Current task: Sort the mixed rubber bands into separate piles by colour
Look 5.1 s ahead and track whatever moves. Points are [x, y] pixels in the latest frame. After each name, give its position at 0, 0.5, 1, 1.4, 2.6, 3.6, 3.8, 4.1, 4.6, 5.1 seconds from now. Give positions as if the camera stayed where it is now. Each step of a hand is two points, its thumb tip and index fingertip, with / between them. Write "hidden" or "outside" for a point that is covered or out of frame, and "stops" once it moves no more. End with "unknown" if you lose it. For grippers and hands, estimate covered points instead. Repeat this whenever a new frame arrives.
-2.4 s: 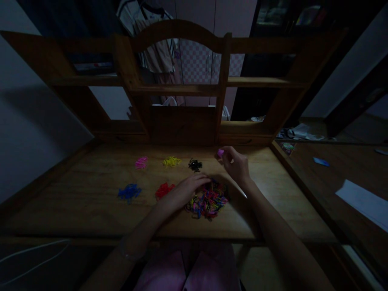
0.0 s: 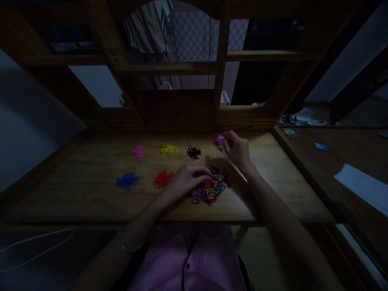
pink rubber band: [210, 177] [208, 175] [204, 171] [190, 172] [139, 149] hidden hidden hidden hidden hidden
left hand: [209, 178]/[213, 177] [207, 173]/[208, 173] [202, 170]/[201, 170] [187, 172]/[184, 173] [138, 156]/[144, 155] [205, 181]/[208, 180] [203, 180]/[206, 180] [202, 179]/[206, 179] [194, 179]/[197, 179] [197, 174]/[197, 172]
right hand: [224, 139]/[222, 138] [223, 139]/[220, 139] [208, 174]/[207, 175] [206, 169]/[204, 172] [221, 143]/[221, 146] [217, 149]/[214, 154] [216, 149]/[213, 155] [212, 166]/[210, 166] [207, 181]/[205, 180] [203, 174]/[204, 174]

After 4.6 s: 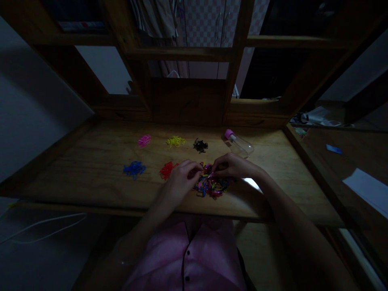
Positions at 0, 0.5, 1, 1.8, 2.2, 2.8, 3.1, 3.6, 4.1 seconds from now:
small bunch of pink rubber bands: hidden [208, 168] [195, 164] [193, 165] [201, 163] [202, 166] [200, 165] [200, 166] [202, 171]
black rubber band: hidden hidden hidden hidden hidden hidden [204, 165] [205, 158] [208, 153]
left hand: [201, 172]/[205, 173] [205, 168]/[205, 166] [196, 164]/[194, 162] [191, 165]/[192, 162] [200, 165]/[201, 160] [203, 165]/[200, 163] [201, 165]/[198, 164] [202, 165]/[198, 165] [202, 173]/[207, 173]
right hand: [215, 176]/[212, 175] [211, 168]/[212, 168] [212, 162]/[208, 158] [209, 167]/[206, 165] [208, 167]/[206, 165] [207, 168]/[205, 166] [208, 167]/[206, 165] [210, 160]/[209, 160] [214, 155]/[213, 155]

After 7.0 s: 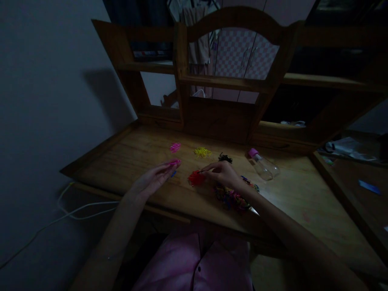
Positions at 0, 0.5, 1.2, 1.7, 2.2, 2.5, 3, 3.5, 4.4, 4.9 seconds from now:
small bunch of pink rubber bands: [174, 162] [168, 144] hidden hidden hidden hidden hidden hidden hidden hidden
black rubber band: [201, 172] [222, 157] [227, 159] hidden hidden hidden hidden hidden hidden hidden
black rubber band: hidden hidden hidden hidden hidden hidden hidden hidden [238, 173] [245, 173]
left hand: [167, 169]/[173, 159] [162, 141]/[169, 139] [182, 152]/[187, 151] [222, 199]/[229, 196] [236, 182]/[240, 180] [237, 181]/[239, 180] [238, 182]/[239, 179] [234, 180]/[237, 181] [239, 174]/[240, 176] [246, 175]/[246, 172]
right hand: [205, 172]/[203, 173] [224, 159]/[223, 159] [230, 158]/[228, 159] [261, 153]/[257, 155] [250, 177]/[247, 175] [249, 178]/[247, 177] [246, 184]/[242, 181] [248, 177]/[246, 177] [252, 174]/[247, 173] [252, 176]/[250, 173]

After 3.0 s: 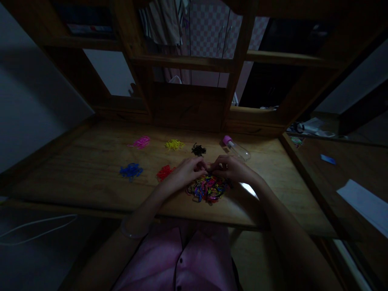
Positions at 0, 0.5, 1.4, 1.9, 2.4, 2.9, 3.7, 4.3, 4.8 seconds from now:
black rubber band: hidden hidden [206, 163] [213, 163] [211, 160] [201, 148] hidden hidden hidden
pink rubber band: hidden hidden [215, 162] [214, 164] [212, 163] [214, 161] [202, 160] [186, 139] [141, 140]
yellow rubber band: hidden hidden hidden hidden hidden hidden [200, 162] [167, 140] hidden
left hand: [207, 172]/[209, 169] [204, 171]/[208, 171] [208, 164]/[209, 166] [213, 165]/[215, 161] [211, 160]/[212, 159] [202, 149]/[202, 148] [200, 163]/[202, 158] [169, 142]/[169, 138] [130, 179]/[136, 175]
right hand: [217, 173]/[213, 171] [217, 166]/[216, 166] [219, 163]/[216, 162] [218, 165]/[217, 162] [214, 169]/[211, 164] [216, 163]/[215, 163] [203, 164]/[204, 162] [185, 144]/[189, 146] [144, 137]/[147, 138]

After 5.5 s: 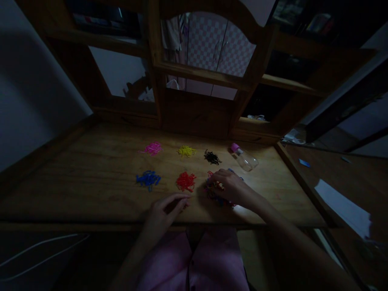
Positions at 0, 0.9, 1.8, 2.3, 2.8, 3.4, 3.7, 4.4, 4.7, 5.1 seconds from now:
yellow rubber band: hidden hidden hidden hidden hidden hidden [240, 172] [188, 147] hidden hidden
left hand: [185, 201]/[189, 198] [186, 196]/[190, 198] [187, 197]/[192, 196] [191, 199]/[194, 195] [225, 196]/[218, 177] [220, 192]/[215, 179] [220, 192]/[215, 179] [217, 192]/[214, 180] [215, 190]/[211, 177] [214, 189]/[209, 176]
right hand: [215, 188]/[209, 185] [201, 152]/[197, 151] [202, 179]/[197, 173] [216, 145]/[213, 142] [255, 189]/[251, 183] [239, 185]/[234, 179] [244, 180]/[239, 171] [193, 148]/[189, 147] [213, 153]/[206, 153] [221, 183]/[216, 180]

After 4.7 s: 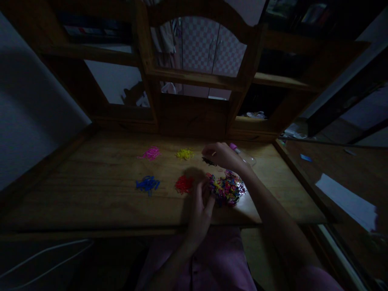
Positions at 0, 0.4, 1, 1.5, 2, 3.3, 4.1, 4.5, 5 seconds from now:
yellow rubber band: hidden hidden [221, 175] [191, 151] hidden hidden hidden hidden hidden
left hand: [212, 193]/[209, 179] [211, 192]/[206, 179] [212, 193]/[207, 179] [211, 192]/[206, 179] [210, 181]/[217, 176] [220, 199]/[222, 199] [220, 190]/[218, 186] [221, 190]/[219, 185] [219, 189]/[215, 177]
right hand: [209, 156]/[203, 156] [219, 185]/[214, 182] [222, 175]/[221, 173] [195, 152]/[193, 150] [245, 171]/[242, 170] [259, 182]/[254, 182] [245, 187]/[240, 185] [226, 192]/[222, 184] [230, 189]/[227, 182]

